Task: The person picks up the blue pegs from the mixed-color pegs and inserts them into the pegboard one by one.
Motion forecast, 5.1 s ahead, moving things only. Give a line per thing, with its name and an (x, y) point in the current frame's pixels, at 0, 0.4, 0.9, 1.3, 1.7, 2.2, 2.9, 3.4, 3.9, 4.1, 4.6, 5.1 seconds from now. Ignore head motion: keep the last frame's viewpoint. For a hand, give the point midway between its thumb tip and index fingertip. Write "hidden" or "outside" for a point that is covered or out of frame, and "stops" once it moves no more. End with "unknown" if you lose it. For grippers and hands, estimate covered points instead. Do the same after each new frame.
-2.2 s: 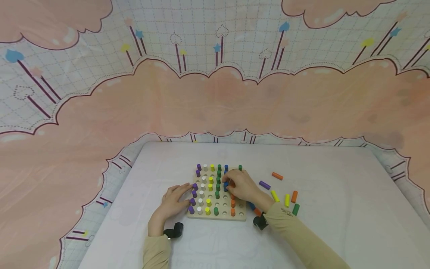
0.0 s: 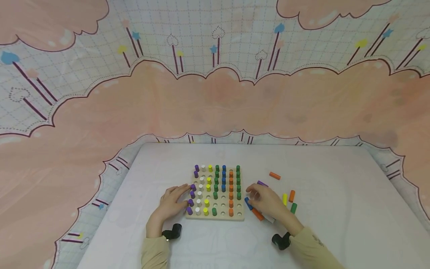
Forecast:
blue peg: (249, 203) (249, 203) (248, 201) (248, 200) (249, 197) (246, 191) (237, 190) (229, 193) (225, 194) stops
right hand: (242, 197) (241, 198) (240, 199) (241, 198) (242, 195) (241, 191) (231, 189) (224, 191) (220, 193) stops

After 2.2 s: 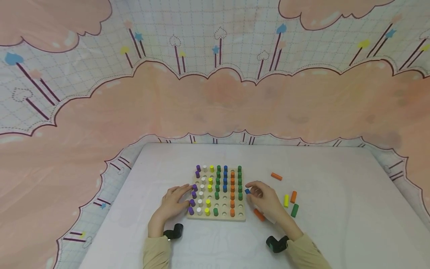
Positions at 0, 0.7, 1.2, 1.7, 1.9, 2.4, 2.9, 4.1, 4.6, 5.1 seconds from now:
blue peg: (248, 191) (239, 190) (230, 194) (227, 194) stops
right hand: (242, 191) (233, 190) (225, 191) (221, 193) (221, 193) (221, 193) (220, 193) (222, 192) (230, 190) (248, 192)

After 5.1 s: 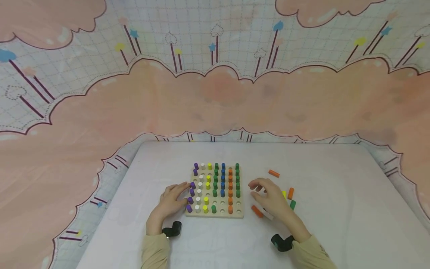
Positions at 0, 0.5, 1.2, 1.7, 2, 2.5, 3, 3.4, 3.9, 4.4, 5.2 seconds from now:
blue peg: (278, 209) (278, 209) (278, 209) (277, 205) (276, 205) (276, 205) (273, 201) (270, 199) (260, 195) (249, 194) (230, 194)
right hand: (245, 190) (263, 197) (275, 204) (272, 205) (271, 205) (270, 205) (267, 201) (263, 199) (255, 195) (243, 194) (224, 195)

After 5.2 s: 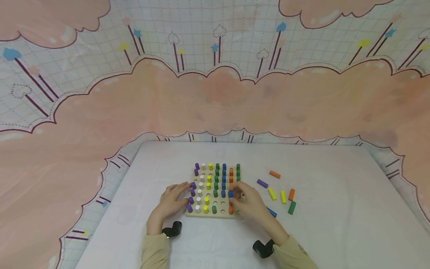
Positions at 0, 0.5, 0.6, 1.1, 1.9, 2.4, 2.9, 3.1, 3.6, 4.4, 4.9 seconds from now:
blue peg: (230, 194) (225, 195) (225, 196) (224, 199) stops
right hand: (225, 195) (220, 196) (219, 197) (218, 199) (218, 200) (218, 199) (219, 197) (221, 196) (236, 198) (257, 205) (262, 207)

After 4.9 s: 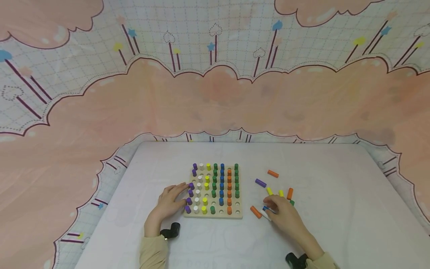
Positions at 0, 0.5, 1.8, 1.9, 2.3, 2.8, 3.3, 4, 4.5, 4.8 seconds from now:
blue peg: (267, 208) (266, 208) (262, 198) (261, 197) (255, 196) (247, 197) (237, 201) (228, 204) (224, 206) (223, 208)
right hand: (260, 207) (260, 207) (256, 198) (255, 197) (250, 196) (240, 198) (230, 203) (221, 205) (219, 206) (217, 208)

